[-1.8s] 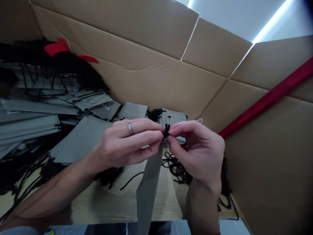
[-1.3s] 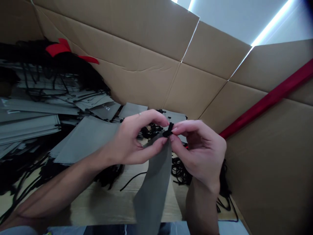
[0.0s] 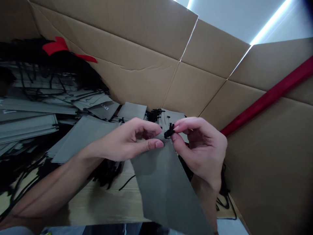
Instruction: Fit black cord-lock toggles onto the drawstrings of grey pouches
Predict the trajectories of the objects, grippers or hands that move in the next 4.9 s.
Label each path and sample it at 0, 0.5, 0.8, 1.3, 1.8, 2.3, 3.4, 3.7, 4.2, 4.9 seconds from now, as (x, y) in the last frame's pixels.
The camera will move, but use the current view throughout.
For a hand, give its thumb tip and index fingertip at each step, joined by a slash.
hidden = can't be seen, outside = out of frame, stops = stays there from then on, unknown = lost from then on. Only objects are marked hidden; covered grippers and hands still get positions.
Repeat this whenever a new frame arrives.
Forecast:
grey INTEX pouch with black drawstring: (165, 183) (148, 178) (143, 191) (161, 165) (160, 159) (150, 169) (155, 167) (156, 164) (162, 159) (164, 169)
left hand: (166, 144)/(159, 151) (160, 146)/(151, 156) (153, 161)/(140, 169) (162, 141)/(157, 141) (166, 139)/(166, 135) (164, 135)/(170, 135) (159, 131)/(162, 135) (159, 129)/(163, 133) (158, 137)/(161, 137) (158, 141)/(158, 140)
right hand: (174, 135)/(177, 133) (166, 146)/(168, 145) (165, 152)/(169, 150) (168, 139)/(172, 133) (166, 137)/(173, 137) (175, 129)/(171, 135) (167, 130)/(162, 134) (166, 130)/(165, 129) (168, 134)/(167, 134) (168, 137)/(168, 136)

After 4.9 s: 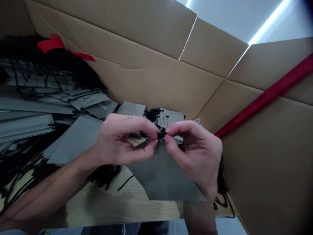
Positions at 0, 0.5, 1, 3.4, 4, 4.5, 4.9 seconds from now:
grey INTEX pouch with black drawstring: (162, 170) (152, 170) (134, 195) (111, 196) (142, 156) (134, 149) (131, 151)
left hand: (157, 141)/(156, 140) (159, 141)/(147, 151) (155, 161)/(133, 164) (150, 156)/(126, 163) (149, 125)/(147, 137) (151, 105)/(140, 130) (146, 105)/(136, 127)
right hand: (167, 137)/(167, 136) (160, 143)/(161, 131) (162, 151)/(164, 148) (156, 156)/(158, 144) (150, 139)/(151, 143) (146, 137)/(149, 148) (144, 136)/(144, 148)

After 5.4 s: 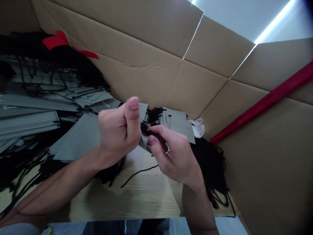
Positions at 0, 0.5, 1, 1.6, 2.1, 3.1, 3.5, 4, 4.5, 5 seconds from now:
grey INTEX pouch with black drawstring: (142, 142) (144, 144) (141, 148) (138, 147) (137, 145) (137, 149) (132, 150) (133, 145) (124, 161) (148, 160)
left hand: (136, 102)/(132, 128) (140, 106)/(134, 130) (137, 105)/(138, 126) (137, 99)/(136, 120) (138, 95)/(137, 115) (144, 104)/(143, 118) (141, 100)/(141, 115) (133, 91)/(135, 110) (144, 99)/(143, 122) (163, 131)/(162, 126)
right hand: (151, 138)/(145, 136) (151, 139)/(151, 146) (144, 145)/(154, 153) (146, 147)/(163, 161) (137, 148)/(149, 143) (147, 137)/(149, 152) (145, 136)/(143, 151) (137, 142)/(147, 136) (149, 139)/(146, 134) (159, 133)/(163, 125)

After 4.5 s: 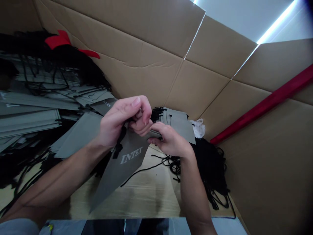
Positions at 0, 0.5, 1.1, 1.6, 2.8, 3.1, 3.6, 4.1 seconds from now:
grey INTEX pouch with black drawstring: (125, 160) (149, 159) (150, 170) (152, 167) (153, 160) (155, 158) (149, 162) (157, 153)
left hand: (145, 98)/(144, 121) (163, 130)/(162, 125) (169, 131)/(166, 128) (166, 128)/(163, 137) (160, 125)/(159, 135) (164, 127)/(158, 137) (157, 127)/(154, 139) (159, 128)/(164, 123)
right hand: (149, 139)/(146, 134) (159, 132)/(164, 125) (166, 129)/(178, 126) (171, 125)/(168, 127) (164, 124)/(159, 127) (166, 124)/(161, 128) (162, 126)/(157, 131) (170, 127)/(167, 128)

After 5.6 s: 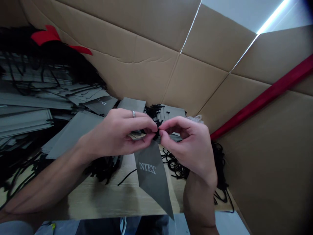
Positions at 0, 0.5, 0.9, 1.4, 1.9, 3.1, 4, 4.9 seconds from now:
grey INTEX pouch with black drawstring: (152, 170) (155, 176) (149, 187) (136, 185) (147, 178) (125, 191) (145, 186) (133, 178)
right hand: (162, 133)/(159, 132) (164, 131)/(160, 132) (162, 134)/(159, 133) (162, 131)/(159, 131) (163, 131)/(158, 134) (161, 136)/(158, 140) (164, 132)/(159, 138) (163, 135)/(162, 136)

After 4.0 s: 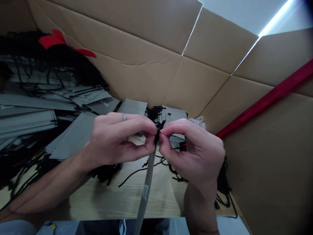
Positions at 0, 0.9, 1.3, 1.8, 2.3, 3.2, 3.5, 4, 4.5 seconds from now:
grey INTEX pouch with black drawstring: (146, 188) (135, 179) (135, 184) (142, 189) (132, 196) (145, 157) (145, 157) (155, 153) (148, 145)
left hand: (153, 134)/(155, 138) (155, 137)/(158, 138) (156, 136)/(157, 137) (156, 134)/(156, 134) (155, 142)/(156, 139) (155, 138)/(155, 140) (158, 134)/(158, 136) stops
right hand: (166, 134)/(161, 140) (165, 137)/(164, 138) (166, 136)/(164, 136) (165, 134)/(163, 135) (161, 139)/(162, 139) (163, 138)/(162, 136) (165, 134)/(164, 133) (167, 134)/(166, 135) (168, 133)/(167, 136)

